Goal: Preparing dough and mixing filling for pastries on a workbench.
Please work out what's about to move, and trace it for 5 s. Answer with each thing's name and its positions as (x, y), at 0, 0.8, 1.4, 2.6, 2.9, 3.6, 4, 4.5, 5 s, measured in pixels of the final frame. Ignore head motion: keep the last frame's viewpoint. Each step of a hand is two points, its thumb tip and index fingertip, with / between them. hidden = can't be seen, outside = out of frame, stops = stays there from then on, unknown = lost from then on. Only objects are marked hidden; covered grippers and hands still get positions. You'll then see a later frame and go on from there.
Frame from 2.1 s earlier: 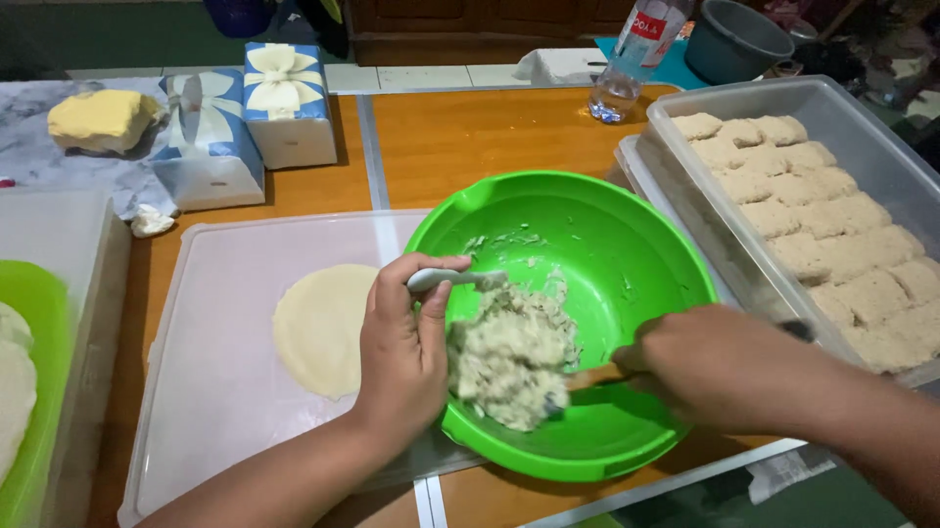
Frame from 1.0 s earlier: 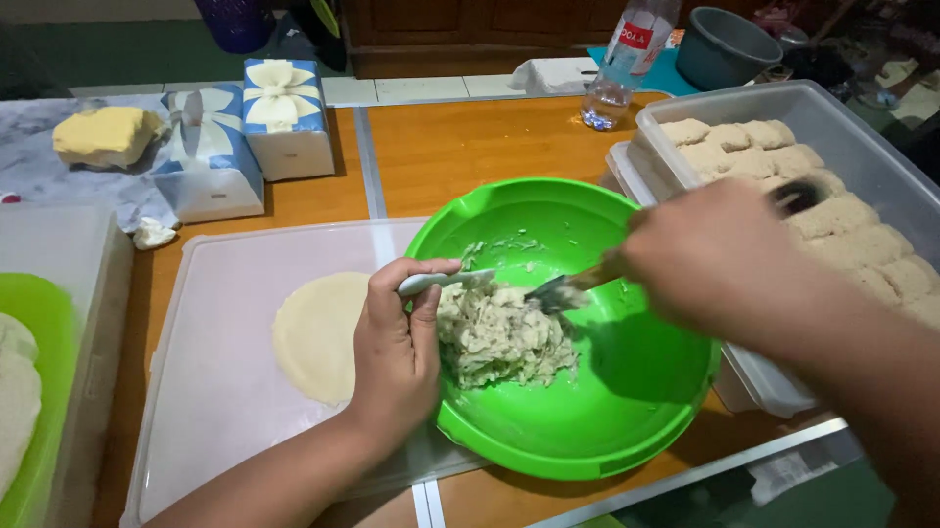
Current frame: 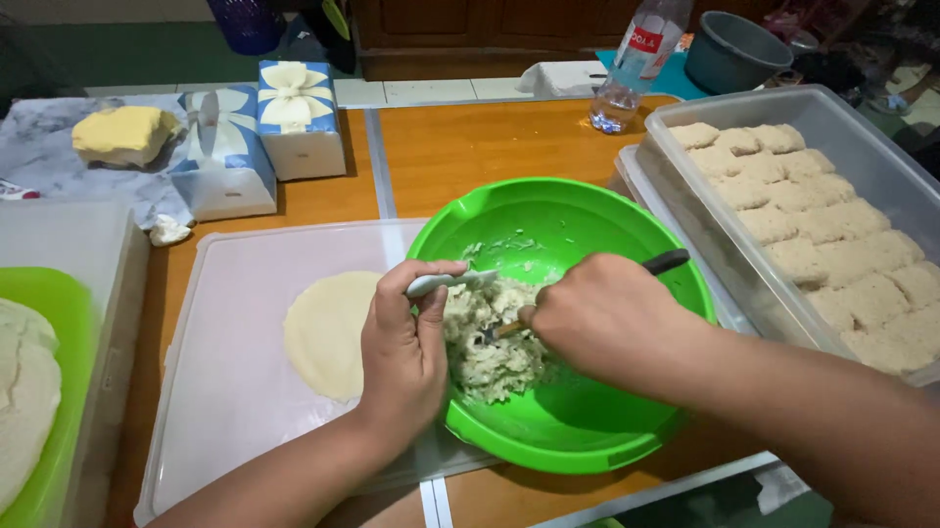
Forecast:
spatula with wooden handle and black grip: (570, 305) (608, 333) (620, 338) (571, 297) (556, 297) (621, 289) (676, 256) (598, 242) (657, 275)
right hand: (570, 325)/(583, 329) (609, 358)/(586, 346) (629, 358)/(593, 352) (578, 316)/(583, 317) (549, 322)/(556, 318) (625, 309)/(613, 309) (668, 269)/(681, 264) (586, 268)/(567, 258) (667, 297)/(619, 301)

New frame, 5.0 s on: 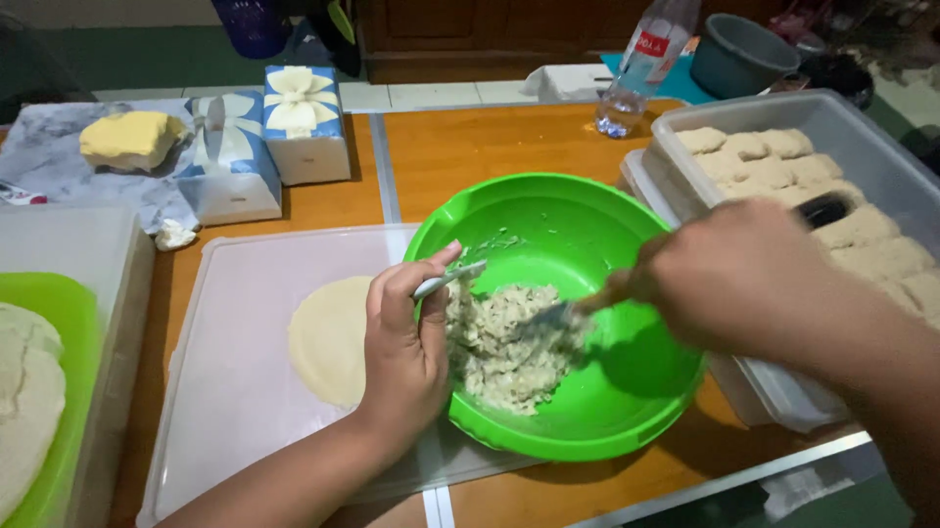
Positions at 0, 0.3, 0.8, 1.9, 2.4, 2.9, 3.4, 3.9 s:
green plastic mixing bowl: (557, 315) (555, 317) (556, 313) (559, 325) (547, 309) (549, 312) (539, 300) (544, 306)
spatula with wooden handle and black grip: (661, 276) (663, 292) (623, 262) (632, 368) (625, 304) (592, 231) (558, 267) (549, 266)
small spoon with pale blue handle: (449, 276) (450, 280) (448, 276) (442, 280) (426, 272) (426, 272) (424, 281) (419, 279)
left hand: (440, 290)/(438, 272) (442, 293)/(439, 270) (436, 291)/(433, 269) (427, 296)/(422, 273) (413, 288)/(405, 266) (415, 288)/(408, 267) (415, 290)/(405, 271) (410, 289)/(397, 271)
right hand: (670, 298)/(623, 302) (662, 310)/(624, 307) (606, 283)/(580, 279) (618, 393)/(610, 389) (585, 321)/(589, 319) (581, 251)/(568, 245) (554, 274)/(533, 272) (550, 277)/(545, 275)

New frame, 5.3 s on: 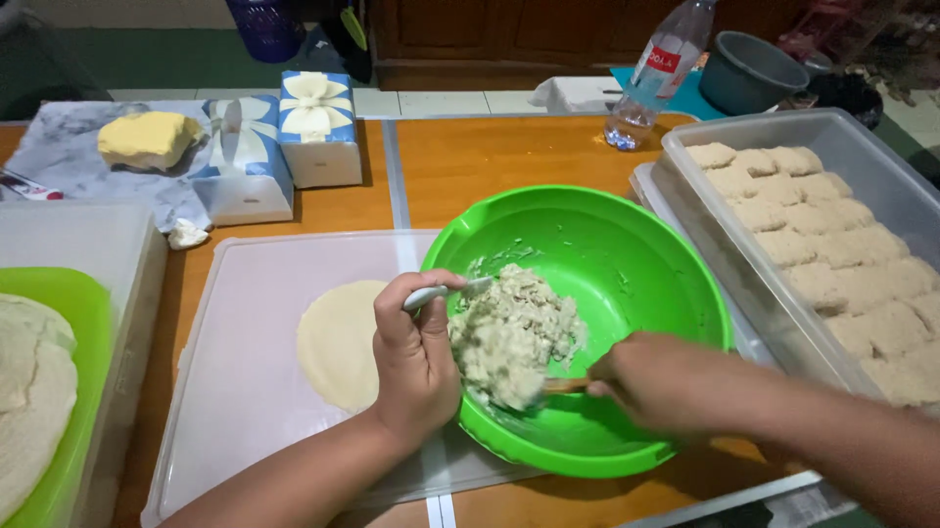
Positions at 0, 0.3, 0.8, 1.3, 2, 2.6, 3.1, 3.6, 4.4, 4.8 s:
green plastic mixing bowl: (577, 329) (560, 312) (562, 310) (552, 299) (554, 300) (558, 304) (562, 308) (562, 308) (555, 305) (561, 314)
spatula with wooden handle and black grip: (620, 384) (601, 335) (635, 261) (615, 276) (597, 303) (633, 240) (622, 254) (677, 246) (569, 243) (622, 309)
right hand: (606, 396)/(594, 392) (587, 347)/(587, 349) (633, 277)/(607, 274) (614, 288)/(573, 297) (594, 312)/(575, 298) (613, 261)/(575, 251) (600, 262)/(621, 258) (675, 270)/(613, 271) (549, 262)/(540, 255) (632, 319)/(608, 322)

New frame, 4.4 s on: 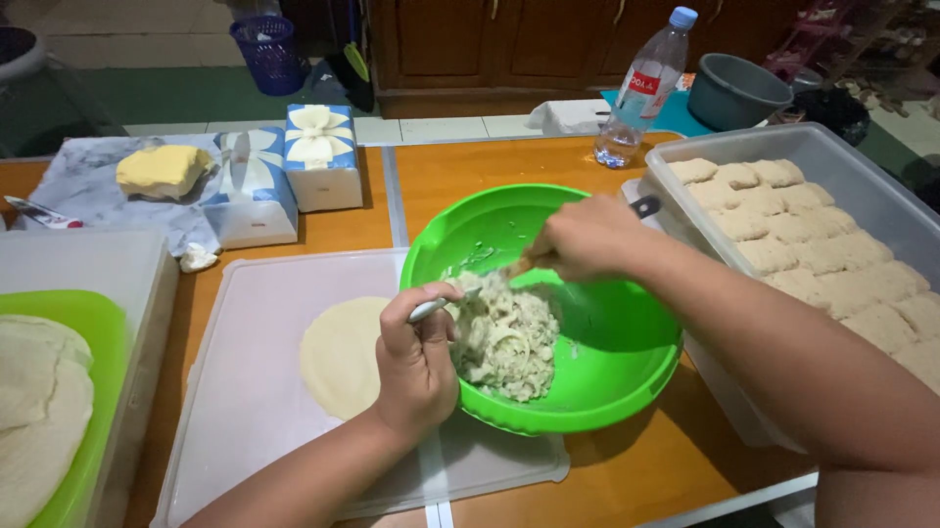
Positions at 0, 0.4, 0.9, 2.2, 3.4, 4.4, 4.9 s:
spatula with wooden handle and black grip: (558, 251) (610, 312) (656, 320) (577, 320) (579, 289) (583, 299) (600, 275)
right hand: (540, 269)/(531, 263) (618, 321)/(597, 325) (657, 335)/(633, 347) (580, 335)/(581, 335) (589, 307)/(582, 309) (576, 318)/(585, 322) (591, 300)/(598, 303)

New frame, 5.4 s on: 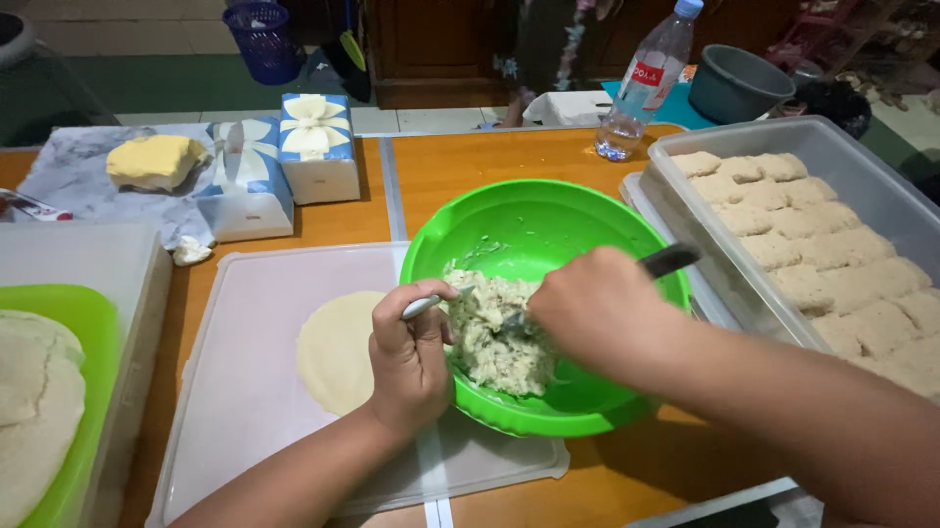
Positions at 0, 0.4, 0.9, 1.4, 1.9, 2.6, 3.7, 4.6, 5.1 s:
spatula with wooden handle and black grip: (586, 295) (581, 292) (599, 273) (570, 300) (578, 293) (546, 291) (570, 207) (664, 233) (603, 355)
small spoon with pale blue handle: (438, 299) (437, 298) (434, 300) (437, 301) (437, 300) (434, 300) (436, 303) (438, 292) (425, 280)
left hand: (431, 310)/(423, 293) (431, 310)/(423, 292) (430, 311)/(422, 293) (431, 310)/(423, 293) (430, 311)/(423, 292) (429, 311)/(419, 297) (423, 318)/(413, 304) (428, 305)/(420, 287) (410, 290)/(403, 270)
right hand: (575, 318)/(585, 321) (571, 317)/(581, 320) (588, 302)/(596, 308) (570, 318)/(578, 324) (575, 308)/(581, 314) (543, 307)/(550, 312) (568, 218)/(573, 214) (655, 250)/(649, 250) (618, 378)/(605, 373)

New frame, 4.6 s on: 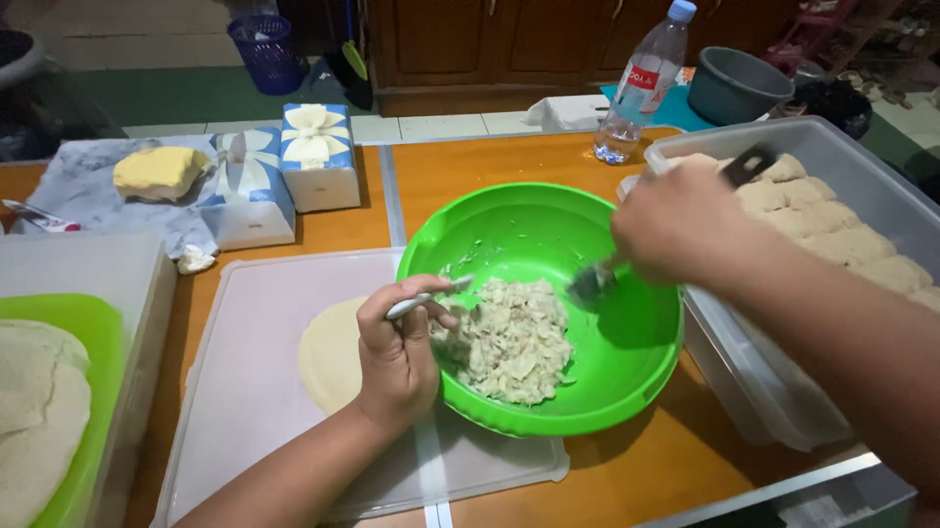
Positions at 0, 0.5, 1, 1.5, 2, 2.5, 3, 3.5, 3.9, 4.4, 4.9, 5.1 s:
spatula with wooden handle and black grip: (656, 232) (598, 355) (600, 349) (605, 356) (572, 310) (587, 248) (597, 232) (536, 238) (554, 236) (572, 293) (560, 246) (578, 227)
small spoon with pale blue handle: (430, 295) (418, 283) (409, 257) (432, 265) (416, 278) (407, 282) (412, 283) (409, 288) stops
left hand: (421, 308)/(412, 290) (403, 293)/(395, 273) (404, 229)/(375, 237) (427, 254)/(426, 267) (416, 269)/(411, 266) (415, 275)/(409, 274) stops
right hand: (648, 249)/(642, 249) (613, 378)/(600, 373) (582, 369)/(579, 366) (585, 373)/(584, 371) (556, 326)/(541, 320) (598, 260)/(557, 274) (596, 259)/(560, 272) (544, 256)/(500, 271) (547, 269)/(548, 281) (577, 313)/(581, 319) (549, 263)/(558, 267) (572, 248)/(545, 265)

